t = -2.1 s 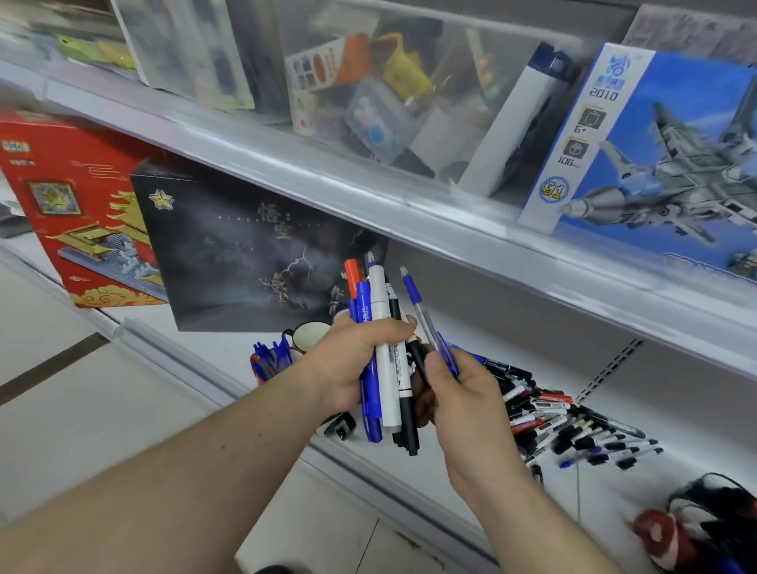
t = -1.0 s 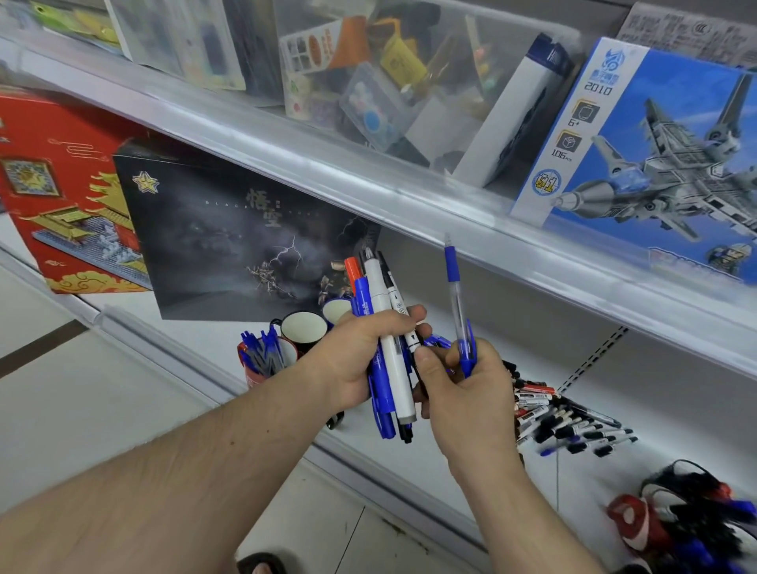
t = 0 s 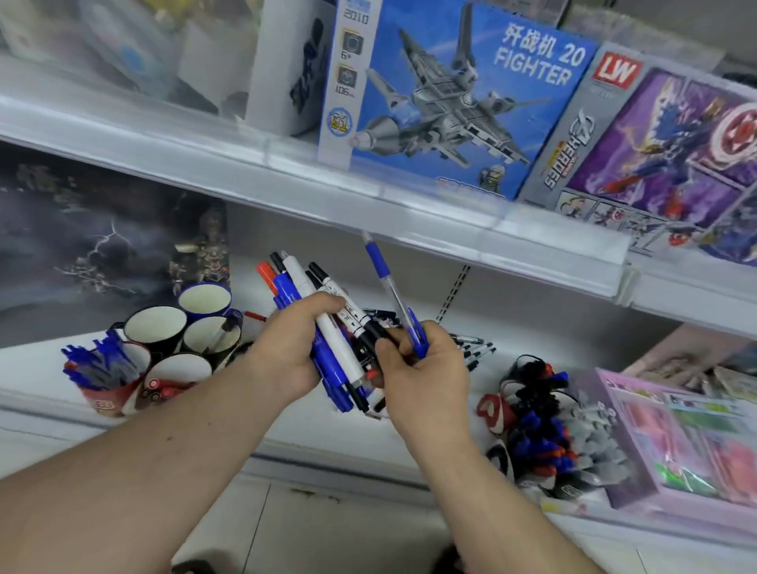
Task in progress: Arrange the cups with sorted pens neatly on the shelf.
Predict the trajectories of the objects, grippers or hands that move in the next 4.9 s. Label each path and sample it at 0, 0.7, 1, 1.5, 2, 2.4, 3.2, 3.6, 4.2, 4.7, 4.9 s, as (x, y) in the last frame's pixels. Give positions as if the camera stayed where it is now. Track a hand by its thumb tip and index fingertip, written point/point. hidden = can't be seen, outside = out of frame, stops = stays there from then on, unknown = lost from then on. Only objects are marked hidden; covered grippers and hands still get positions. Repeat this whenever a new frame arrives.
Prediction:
bunch of mostly blue pens and markers: (317, 335) (453, 380) (456, 380) (444, 374) (437, 368) (396, 364) (236, 354) (205, 359) (484, 390) (517, 413) (505, 396)
clear gel pen with blue grip: (394, 293) (594, 353) (567, 350) (498, 382) (505, 352) (463, 330) (381, 305) (356, 331) (624, 347) (680, 380) (663, 357)
pair of white markers with black caps: (351, 314) (578, 391) (559, 386) hidden hidden hidden hidden hidden hidden hidden hidden
all-white marker: (323, 320) (470, 371) (470, 373) (458, 370) (445, 365) (408, 356) (322, 319) (306, 343) (583, 394) (653, 429) (623, 392)
blue marker: (311, 337) (455, 382) (456, 378) (444, 377) (432, 366) (395, 364) (236, 354) (205, 362) (484, 390) (518, 411) (506, 396)
red marker: (293, 314) (442, 354) (446, 353) (436, 349) (432, 339) (381, 333) (219, 325) (194, 329) (476, 360) (508, 384) (494, 369)
left hand: (350, 306)/(346, 301) (488, 365)/(484, 363) (489, 370)/(484, 365) (476, 366)/(471, 362) (467, 369)/(466, 358) (435, 331)/(422, 344) (269, 323)/(259, 324) (246, 330)/(239, 329) (521, 369)/(514, 369) (552, 392)/(545, 393) (536, 372)/(530, 374)
right hand: (383, 342)/(391, 348) (606, 390)/(625, 390) (583, 386)/(594, 382) (534, 393)/(522, 389) (513, 358)/(525, 373) (447, 348)/(436, 386) (367, 330)/(364, 359) (355, 351)/(342, 357) (631, 382)/(635, 403) (695, 412)/(694, 434) (668, 379)/(665, 400)

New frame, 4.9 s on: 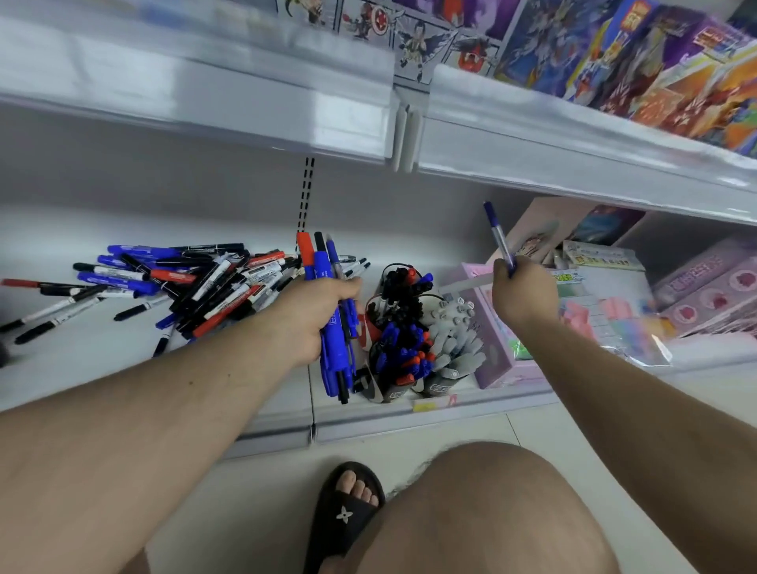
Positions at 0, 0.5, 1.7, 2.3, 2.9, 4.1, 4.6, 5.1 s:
bunch of mostly blue pens and markers: (330, 320) (303, 312) (189, 268) (257, 312) (287, 297) (260, 363) outside outside
clear gel pen with blue grip: (500, 239) (420, 271) (235, 245) (386, 225) (405, 228) (300, 280) (300, 214) (28, 239)
blue marker: (331, 320) (303, 309) (194, 291) (358, 260) (411, 260) hidden hidden hidden
red marker: (313, 290) (288, 278) (131, 256) (234, 278) (275, 260) (301, 330) (213, 288) outside
left hand: (364, 283)/(355, 288) (335, 276)/(329, 278) (222, 231)/(209, 250) (293, 267)/(278, 282) (320, 254)/(314, 269) (319, 370)/(320, 354) (107, 371)/(100, 367) outside
right hand: (505, 261)/(503, 284) (433, 286)/(443, 297) (205, 290)/(243, 329) (404, 251)/(417, 277) (422, 243)/(424, 254) (308, 290)/(347, 313) (284, 248)/(293, 286) (31, 277)/(39, 307)

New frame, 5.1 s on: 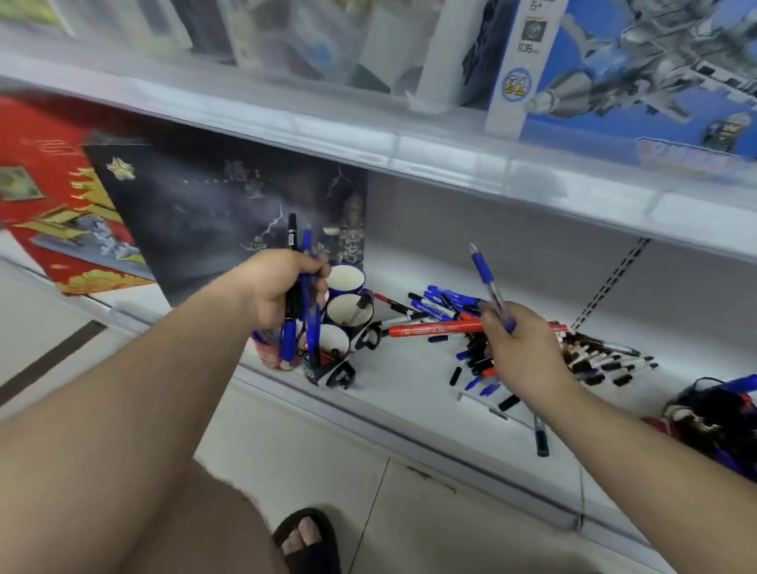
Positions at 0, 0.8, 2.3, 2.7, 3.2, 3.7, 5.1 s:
bunch of mostly blue pens and markers: (298, 296) (258, 293) (347, 320) (360, 310) (286, 298) (213, 293) (295, 269)
clear gel pen with blue grip: (492, 288) (327, 310) (411, 270) (387, 286) (349, 252) (294, 289) hidden
red marker: (438, 328) (320, 353) hidden hidden hidden (314, 352) (314, 352)
clear gel pen with blue grip: hidden (277, 298) (389, 290) (394, 298) (343, 262) (295, 304) hidden
white marker with black cap: hidden (269, 317) (357, 346) (372, 342) (299, 325) (235, 323) (388, 249)
pair of black and blue twin-tip markers: (290, 290) (243, 288) (347, 315) (356, 301) (282, 292) (208, 287) (292, 270)
clear gel pen with blue grip: hidden (257, 268) hidden hidden hidden hidden (299, 242)
left hand: (321, 265)/(329, 266) (278, 266)/(291, 246) (385, 261)/(384, 272) (397, 266)/(390, 265) (308, 241)/(308, 257) (221, 245)/(226, 249) (315, 227)/(330, 206)
right hand: (484, 311)/(481, 331) (325, 329)/(330, 338) (376, 322)/(371, 329) (382, 321)/(381, 322) (379, 269)/(377, 248) (310, 279)/(307, 285) (385, 295)/(368, 304)

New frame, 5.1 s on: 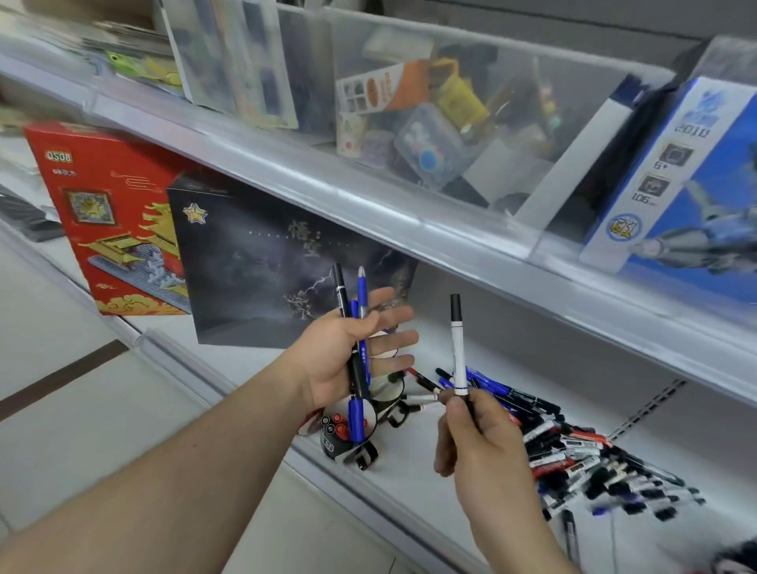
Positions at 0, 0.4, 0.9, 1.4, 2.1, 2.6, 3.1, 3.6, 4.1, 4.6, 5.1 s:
bunch of mostly blue pens and markers: (356, 353) (452, 396) (502, 413) (489, 426) (509, 435) (616, 481) (739, 557) (738, 559) (709, 498) hidden hidden
white marker with black cap: (459, 353) (537, 412) (639, 467) (567, 437) (559, 456) outside outside hidden hidden hidden hidden
pair of black and blue twin-tip markers: (352, 353) (448, 398) (501, 419) (492, 430) (518, 444) (613, 487) (742, 566) (739, 569) (738, 520) outside outside
clear gel pen with blue grip: (364, 325) (461, 370) (514, 394) (500, 421) (526, 413) (630, 450) (740, 529) (747, 531) (700, 478) (717, 480) (710, 541)
left hand: (384, 314)/(401, 294) (481, 354)/(499, 336) (537, 404)/(556, 394) (524, 418)/(529, 433) (541, 434)/(543, 438) (638, 473)/(656, 482) (744, 493)/outside outside (722, 468)/(741, 493) outside (727, 525)/(748, 558)
right hand: (449, 401)/(431, 409) (488, 435)/(481, 461) (542, 474)/(563, 497) (534, 489)/(520, 469) (533, 497)/(508, 505) outside outside outside (749, 566)/(756, 562) outside outside

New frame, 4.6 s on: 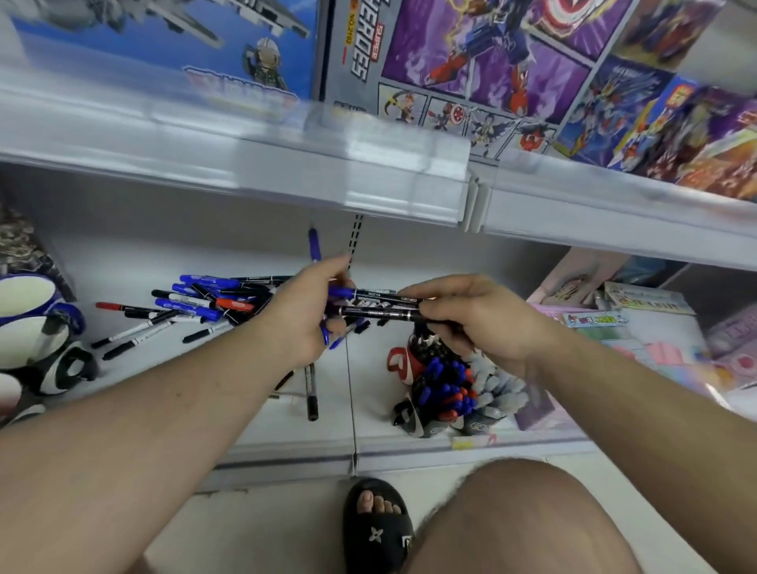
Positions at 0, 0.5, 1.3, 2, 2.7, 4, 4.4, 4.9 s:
pair of black and blue twin-tip markers: (388, 307) (462, 333) (431, 376) hidden hidden hidden hidden hidden
clear gel pen with blue grip: (319, 282) (340, 331) (353, 344) (375, 334) outside outside hidden hidden
left hand: (349, 258)/(346, 279) (351, 313)/(360, 329) (352, 342)/(367, 340) (351, 354)/(375, 334) outside outside outside (187, 358)/(194, 342)
right hand: (419, 310)/(400, 303) (507, 303)/(498, 314) (441, 393)/(442, 387) (407, 348)/(407, 333) (76, 298)/(78, 297) (180, 375)/(175, 384) (209, 364)/(203, 371) (305, 378)/(315, 385)

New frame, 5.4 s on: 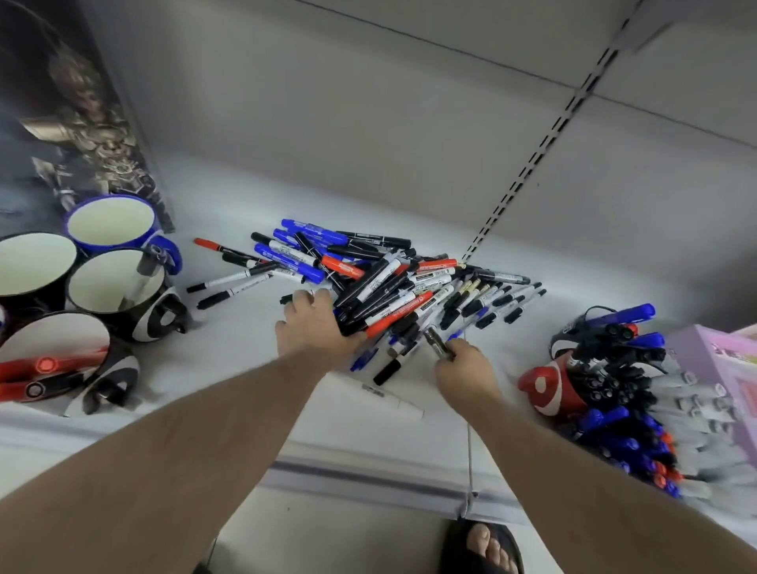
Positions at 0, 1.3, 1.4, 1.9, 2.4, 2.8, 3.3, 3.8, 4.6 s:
bunch of red, black and grey pens: (381, 308) (341, 353) (333, 354) (346, 300) (322, 318) (337, 340) (334, 342) (342, 376) outside
bunch of black and white pens: (442, 350) (431, 374) (437, 378) (435, 389) (397, 366) (387, 355) (404, 368) (431, 356) outside
left hand: (363, 329)/(324, 295) (360, 358)/(368, 328) (350, 361)/(360, 331) (349, 325)/(346, 292) (342, 318)/(337, 301) (353, 348)/(355, 329) (356, 347)/(348, 333) (361, 361)/(371, 346) (347, 516)/(364, 524)
right hand: (449, 360)/(442, 358) (433, 395)/(442, 365) (429, 401)/(443, 373) (412, 391)/(430, 376) (381, 319)/(376, 330) (352, 353)/(344, 338) (385, 354)/(371, 345) (399, 279)/(398, 304) outside/(369, 564)

